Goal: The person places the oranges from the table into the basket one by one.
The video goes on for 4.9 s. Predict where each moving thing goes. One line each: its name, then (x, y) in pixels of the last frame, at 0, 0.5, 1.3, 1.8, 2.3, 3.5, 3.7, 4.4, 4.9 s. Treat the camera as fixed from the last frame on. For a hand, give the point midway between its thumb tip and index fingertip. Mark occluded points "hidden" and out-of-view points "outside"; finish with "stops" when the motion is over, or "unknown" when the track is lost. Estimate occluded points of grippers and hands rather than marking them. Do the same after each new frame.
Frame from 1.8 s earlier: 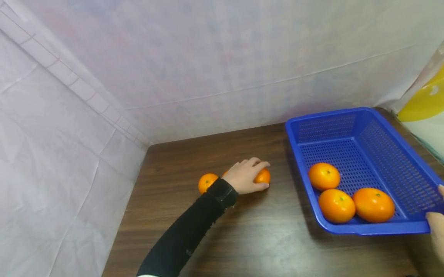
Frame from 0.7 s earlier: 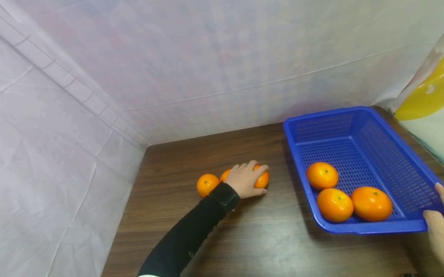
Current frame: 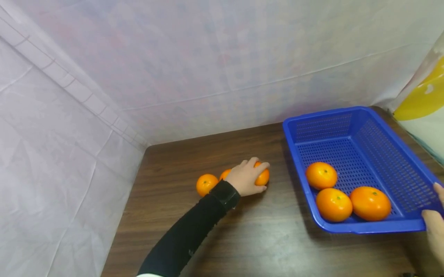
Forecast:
orange: (259, 174) (264, 171) (278, 163) (291, 160) (303, 159) (343, 160) (347, 161) (357, 160) (362, 159)
left hand: (266, 176) (271, 174) (286, 166) (299, 164) (311, 163) (353, 166) (357, 166) (368, 166) (372, 166)

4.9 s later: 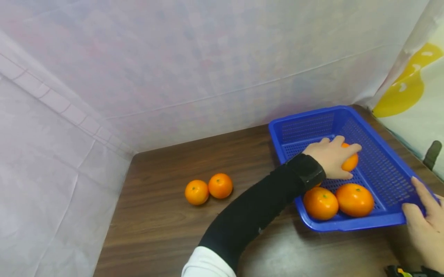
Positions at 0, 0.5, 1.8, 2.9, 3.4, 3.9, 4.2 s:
orange: (345, 157) (345, 163) (339, 168) (340, 172) stops
left hand: (355, 163) (354, 168) (351, 167) (353, 168) (354, 161) (355, 154) (350, 152)

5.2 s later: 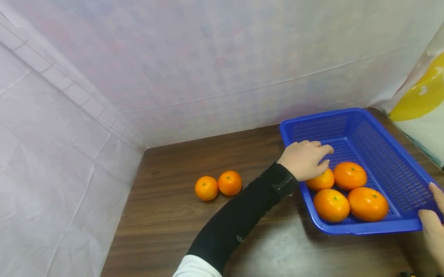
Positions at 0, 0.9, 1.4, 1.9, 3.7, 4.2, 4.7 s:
orange: (230, 183) (230, 183) (230, 183) (230, 183) (232, 182) (239, 177) (262, 163)
left hand: (328, 158) (298, 164) (279, 166) (256, 171) (241, 181) (248, 177) (270, 164)

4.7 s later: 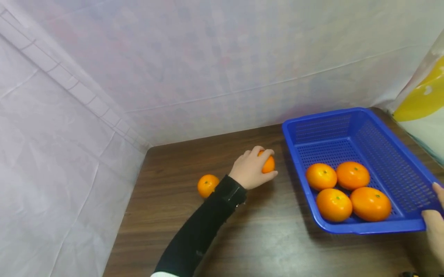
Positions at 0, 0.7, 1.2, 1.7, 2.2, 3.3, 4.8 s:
orange: (264, 162) (295, 144) (309, 141) (314, 146) (313, 149) (313, 156) (314, 157)
left hand: (273, 163) (304, 144) (318, 143) (323, 148) (324, 151) (326, 155) (317, 145)

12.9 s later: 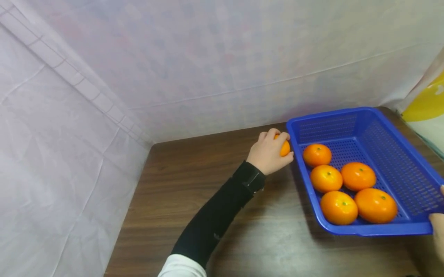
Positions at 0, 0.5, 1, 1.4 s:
orange: (280, 145) (294, 140) (314, 138) hidden
left hand: (288, 146) (301, 142) (322, 139) unknown

